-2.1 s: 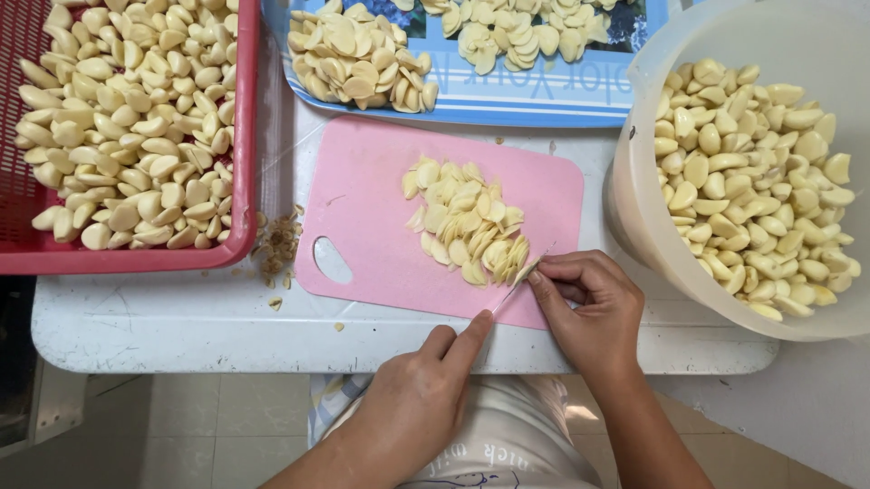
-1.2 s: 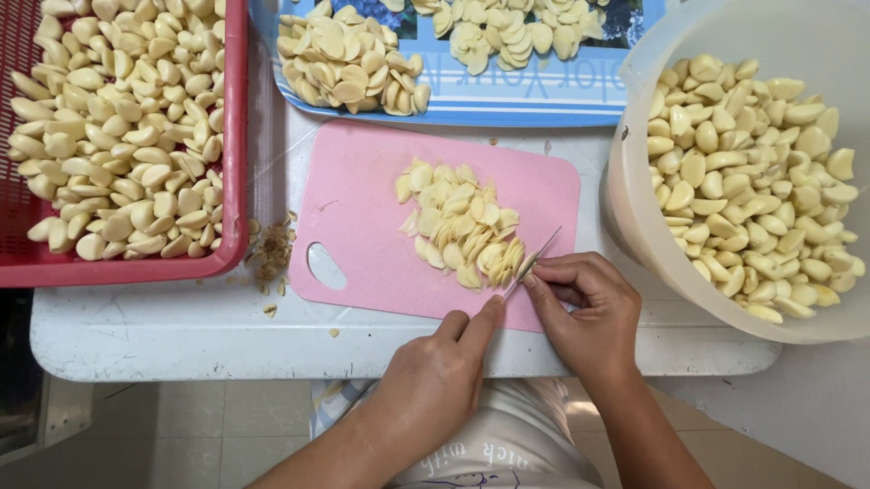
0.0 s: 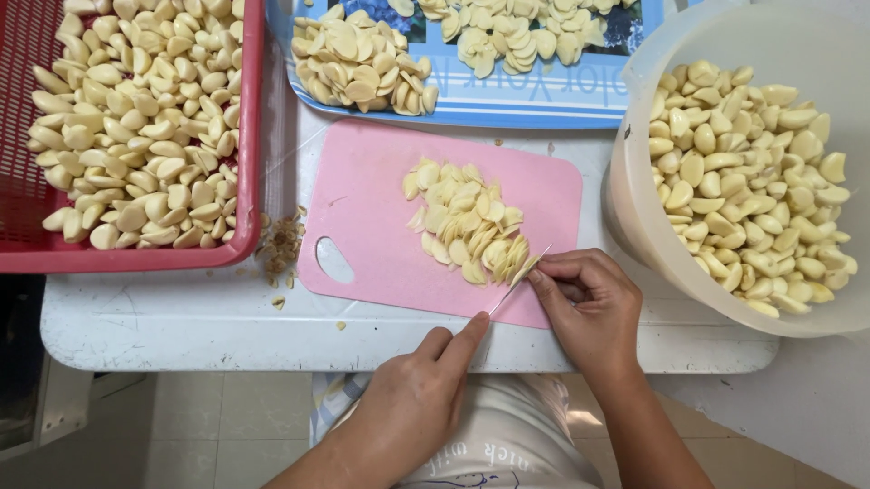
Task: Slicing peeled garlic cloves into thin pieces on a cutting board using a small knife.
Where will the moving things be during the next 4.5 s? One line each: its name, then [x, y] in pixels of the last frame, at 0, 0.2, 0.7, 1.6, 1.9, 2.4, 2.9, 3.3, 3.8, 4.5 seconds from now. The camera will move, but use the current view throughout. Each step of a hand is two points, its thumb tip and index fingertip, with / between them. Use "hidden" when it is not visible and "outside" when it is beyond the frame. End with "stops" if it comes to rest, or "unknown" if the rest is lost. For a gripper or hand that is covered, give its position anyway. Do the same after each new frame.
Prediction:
small knife with dark handle: [506, 297] [511, 291] [516, 284] [510, 285] [486, 270] [454, 305] [368, 209] [339, 199] [334, 221] [336, 176]
garlic clove piece: [526, 268] [527, 267] [528, 266] [528, 273] [539, 266] [541, 264] [442, 131] [353, 48] hidden hidden
left hand: [460, 374]/[481, 317] [464, 369]/[485, 311] [472, 358]/[493, 302] [454, 357]/[485, 297] [444, 316]/[467, 279] [400, 342]/[436, 309] [357, 274]/[344, 215] [339, 272]/[318, 215] [358, 284]/[342, 225] [334, 234]/[331, 213]
right hand: [534, 273]/[540, 271] [533, 274]/[539, 271] [533, 274]/[538, 269] [525, 279]/[536, 266] [536, 276]/[548, 260] [540, 273]/[551, 257] [438, 139]/[448, 115] [362, 58]/[348, 38] [404, 95]/[391, 63] [564, 300]/[580, 250]

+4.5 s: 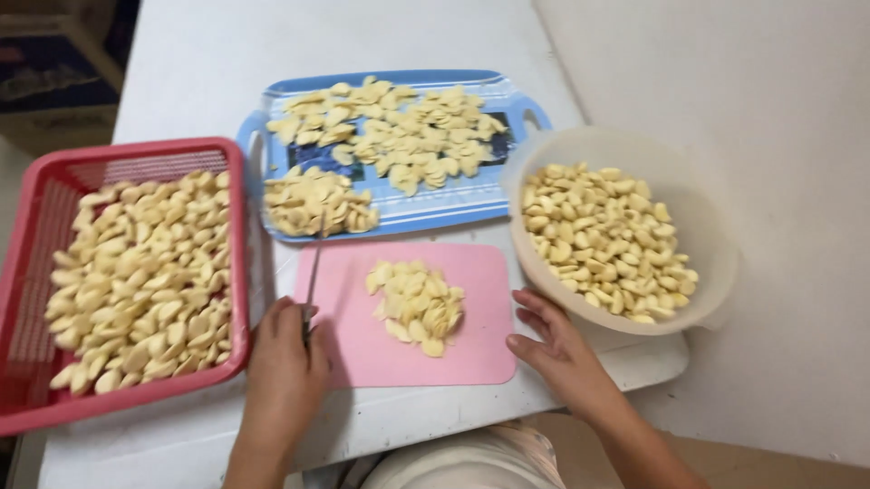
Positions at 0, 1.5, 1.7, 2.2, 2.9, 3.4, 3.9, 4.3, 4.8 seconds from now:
small knife with dark handle: [311, 283] [191, 292] [268, 210] [429, 130] [407, 115] [396, 147] [409, 110] [425, 116] [390, 121]
pink cutting board: [405, 314] [391, 325] [368, 225] [451, 114] [469, 146] [485, 145] [489, 166] [499, 178] [658, 132]
pile of thin garlic slices: [416, 304] [405, 307] [377, 209] [446, 102] [428, 95] hidden hidden hidden hidden
left hand: [316, 329]/[311, 313] [205, 303]/[171, 247] [262, 256]/[238, 198] [377, 144]/[382, 137] [377, 122]/[377, 120] [341, 145]/[352, 150] [389, 110]/[400, 118] [392, 124]/[396, 130] [385, 159]/[389, 138]
right hand: [512, 339]/[515, 298] [501, 334]/[485, 302] [466, 263]/[467, 224] [472, 152]/[481, 148] [487, 175]/[482, 173] [509, 187]/[501, 168] [519, 211]/[513, 188] [531, 230]/[528, 204] [728, 220]/[715, 176]

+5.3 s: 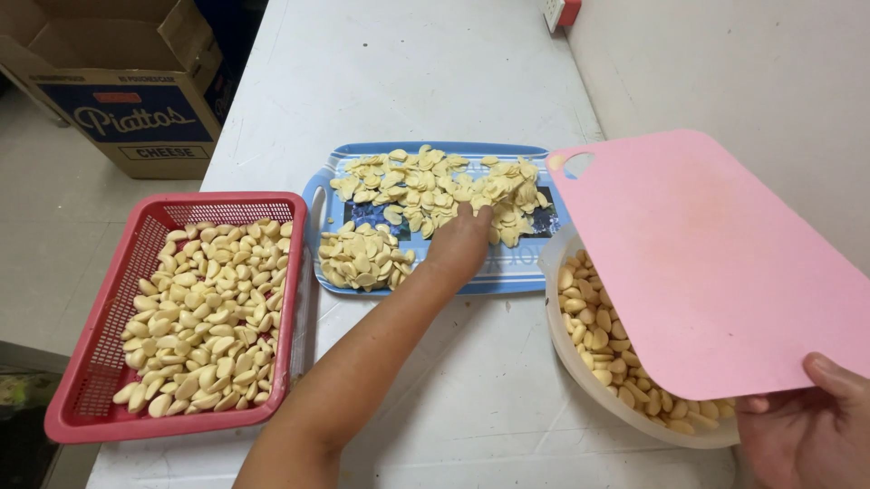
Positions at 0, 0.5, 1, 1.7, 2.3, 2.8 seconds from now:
small knife with dark handle: [495, 198] [496, 199] [467, 213] [469, 223] [471, 215] [464, 208]
pink cutting board: [711, 262] [721, 252] [712, 256] [687, 259] [629, 255] [639, 250]
left hand: [468, 240]/[483, 217] [465, 231]/[480, 212] [432, 257]/[446, 236] [431, 273]/[447, 248] [443, 257]/[457, 226] [420, 248]/[444, 219]
right hand: [811, 360]/[810, 299] [819, 353]/[817, 294] [817, 358]/[813, 299] [787, 356]/[779, 305] [677, 318]/[676, 264] [678, 322]/[684, 260]

